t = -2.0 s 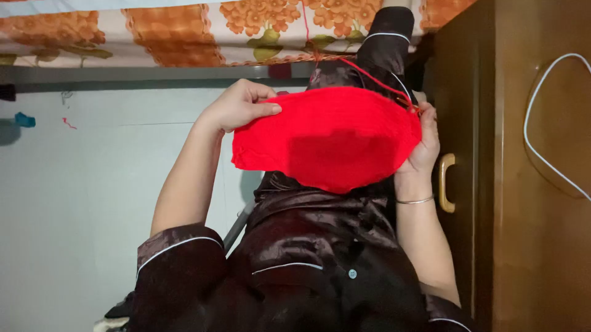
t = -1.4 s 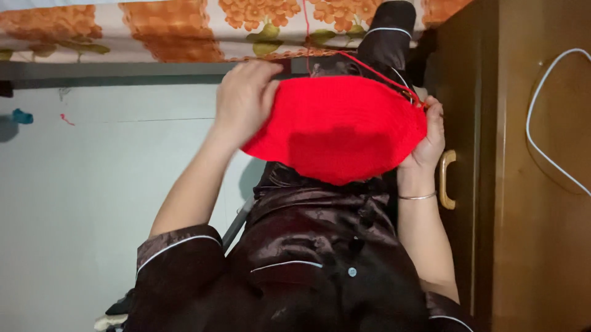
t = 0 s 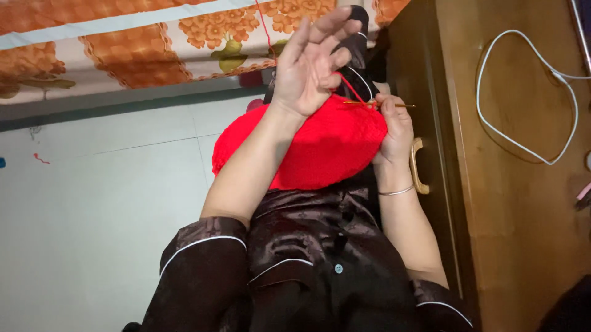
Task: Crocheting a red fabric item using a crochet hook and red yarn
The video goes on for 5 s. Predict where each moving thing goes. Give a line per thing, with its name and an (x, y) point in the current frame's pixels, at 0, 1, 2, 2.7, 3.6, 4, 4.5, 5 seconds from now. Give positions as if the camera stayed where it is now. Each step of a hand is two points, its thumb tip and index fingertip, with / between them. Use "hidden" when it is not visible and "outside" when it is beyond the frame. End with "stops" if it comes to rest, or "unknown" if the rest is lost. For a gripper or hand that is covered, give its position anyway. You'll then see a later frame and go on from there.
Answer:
red crocheted fabric: (309, 146) (304, 147) (296, 142) (295, 147) (314, 170) (316, 171) (312, 171) (316, 169)
gold crochet hook: (380, 104) (382, 107) (379, 112) (376, 117) (403, 122) (410, 124) (407, 127) (418, 121)
red yarn strand: (347, 85) (288, 59) (316, 86) (337, 82) (339, 73) (341, 72) (348, 78) (341, 82)
left hand: (307, 21)/(347, 12) (349, 84)/(348, 73) (316, 93)/(342, 80) (361, 139)/(350, 66) (364, 141)/(364, 53) (362, 140)/(367, 55) (358, 130)/(372, 68) (351, 140)/(365, 71)
right hand: (389, 102)/(380, 99) (392, 106)/(383, 101) (391, 113)/(382, 106) (391, 114)/(376, 111) (416, 117)/(391, 117) (419, 118)/(398, 122) (379, 122)/(375, 122) (392, 121)/(381, 123)

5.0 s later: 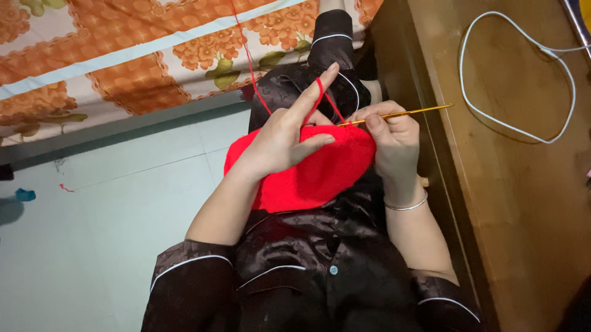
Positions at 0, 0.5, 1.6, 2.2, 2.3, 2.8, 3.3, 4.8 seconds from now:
gold crochet hook: (395, 114) (400, 117) (407, 120) (408, 132) (404, 136) (399, 150) (402, 116) (389, 147)
red yarn strand: (320, 85) (321, 88) (321, 88) (323, 91) (324, 94) (318, 90) (306, 84) (309, 99)
left hand: (332, 140)/(333, 73) (334, 141)/(335, 76) (336, 139)/(335, 75) (331, 136)/(335, 78) (330, 135)/(336, 78) (331, 133)/(330, 75) (313, 120)/(322, 77) (323, 134)/(321, 83)
right hand: (368, 117)/(361, 120) (371, 119)/(363, 123) (374, 121)/(366, 125) (370, 127)/(362, 130) (367, 128)/(359, 131) (360, 134)/(355, 133) (375, 117)/(366, 121) (352, 135)/(346, 130)

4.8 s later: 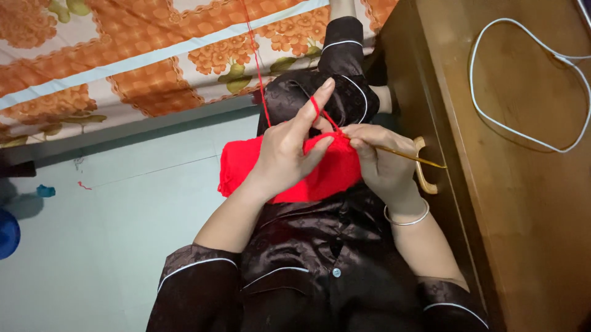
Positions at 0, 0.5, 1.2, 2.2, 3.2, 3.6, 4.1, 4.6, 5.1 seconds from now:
gold crochet hook: (393, 151) (386, 157) (399, 137) (404, 132) (402, 126) (398, 128) (404, 129) (403, 130) (405, 142)
red yarn strand: (315, 102) (315, 104) (322, 85) (322, 94) (316, 92) (307, 89) (310, 89) (312, 89) (317, 94)
left hand: (329, 137)/(327, 87) (327, 133)/(327, 85) (329, 126)/(332, 71) (326, 131)/(335, 82) (329, 135)/(330, 78) (330, 137)/(321, 70) (333, 140)/(326, 67) (330, 141)/(328, 70) (329, 141)/(330, 75)
right hand: (356, 138)/(352, 133) (339, 137)/(339, 134) (368, 126)/(357, 124) (370, 129)/(358, 128) (367, 124)/(360, 126) (369, 126)/(362, 130) (370, 130)/(362, 134) (368, 133)/(361, 136) (359, 135)/(355, 136)

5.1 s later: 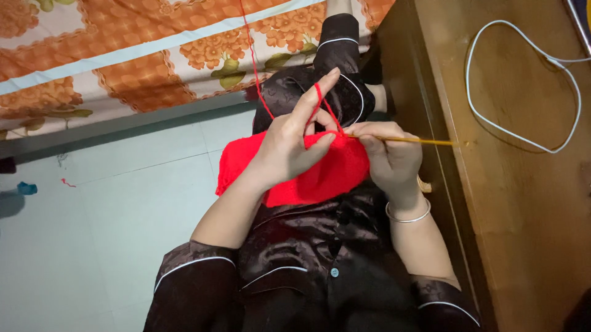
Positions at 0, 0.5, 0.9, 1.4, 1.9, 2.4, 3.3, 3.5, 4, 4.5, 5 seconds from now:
red crocheted fabric: (297, 175) (293, 169) (304, 169) (323, 171) (323, 173) (318, 174) (314, 175) (314, 175) (314, 175) (313, 175) (296, 168)
gold crochet hook: (406, 140) (389, 156) (394, 148) (415, 131) (404, 141) (396, 139) (405, 133) (408, 134) (412, 136) (414, 143) (391, 162)
red yarn strand: (319, 90) (314, 90) (299, 83) (298, 80) (297, 80) (290, 87) (303, 87) (304, 88) (304, 90) (307, 96) (300, 95)
left hand: (330, 138)/(333, 71) (330, 130)/(324, 70) (329, 124)/(314, 57) (342, 125)/(308, 45) (338, 126)/(306, 55) (315, 111)/(302, 60) (338, 135)/(314, 62) (339, 133)/(317, 59) (338, 135)/(320, 63) (335, 137)/(321, 73) (337, 130)/(309, 72)
right hand: (360, 132)/(355, 133) (346, 133)/(344, 127) (357, 132)/(350, 127) (372, 127)/(370, 122) (366, 134)/(359, 129) (363, 134)/(354, 131) (372, 133)/(360, 131) (370, 133)/(361, 131) (368, 135)/(362, 133) (361, 134)/(357, 134) (354, 129)/(353, 123)

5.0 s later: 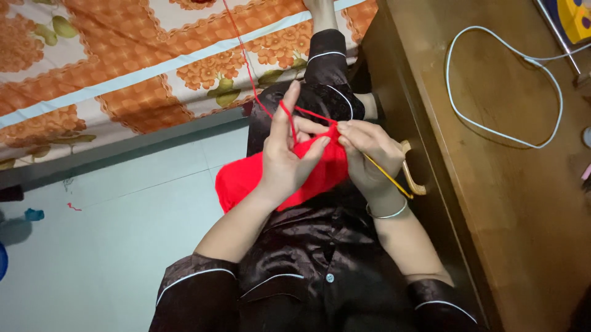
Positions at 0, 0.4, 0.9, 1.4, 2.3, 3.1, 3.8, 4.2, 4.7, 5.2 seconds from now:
red crocheted fabric: (286, 177) (302, 180) (299, 179) (293, 179) (285, 177) (288, 177) (288, 181) (288, 183) (286, 183) (286, 177)
gold crochet hook: (377, 166) (386, 165) (398, 157) (390, 148) (373, 141) (374, 137) (372, 141) (384, 148) (388, 146) (373, 137)
red yarn strand: (285, 108) (313, 117) (293, 99) (286, 95) (288, 123) (294, 126) (304, 96) (303, 96) (304, 99) (306, 100)
left hand: (324, 139)/(292, 87) (338, 153)/(327, 104) (324, 147)/(307, 82) (317, 138)/(302, 79) (331, 149)/(343, 124) (353, 171)/(348, 135) (341, 145)/(316, 79) (333, 150)/(319, 73) (324, 154)/(322, 81) (333, 148)/(322, 84)
right hand: (339, 137)/(337, 131) (347, 149)/(347, 140) (357, 151)/(345, 145) (361, 146)/(348, 143) (356, 136)/(351, 123) (363, 130)/(356, 119) (347, 137)/(342, 131) (348, 146)/(345, 140) (358, 147)/(350, 148) (346, 135)/(340, 133)

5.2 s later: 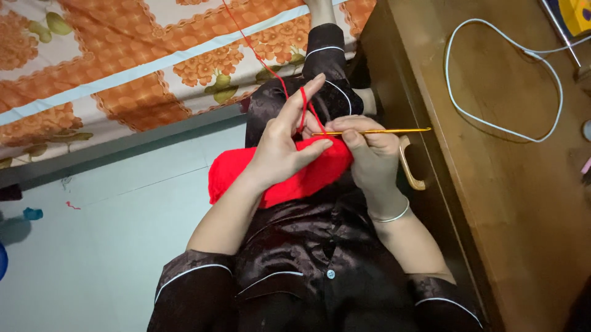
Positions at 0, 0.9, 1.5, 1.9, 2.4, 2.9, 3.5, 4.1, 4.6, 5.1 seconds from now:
red crocheted fabric: (284, 173) (284, 170) (287, 167) (264, 164) (267, 159) (284, 159) (310, 188) stops
gold crochet hook: (371, 132) (355, 111) (343, 101) (313, 99) (307, 102) (345, 111) (414, 163) (420, 160) (420, 155) (418, 153)
red yarn strand: (304, 95) (283, 88) (274, 83) (264, 78) (262, 77) (298, 78) (370, 109) (331, 113) (334, 125) (334, 134)
left hand: (331, 144)/(319, 79) (306, 125)/(299, 78) (296, 110)/(290, 69) (276, 107)/(276, 66) (270, 105)/(275, 66) (303, 111)/(312, 69) (372, 148)/(391, 99) (333, 132)/(348, 98) (343, 144)/(343, 128) (333, 180)/(355, 133)
right hand: (344, 130)/(338, 128) (327, 140)/(326, 133) (337, 135)/(341, 129) (282, 151)/(276, 140) (293, 182)/(282, 162) (340, 115)/(334, 99) (382, 150)/(380, 145) (381, 155)/(380, 154) (386, 152)/(383, 151) (386, 152)/(381, 150)

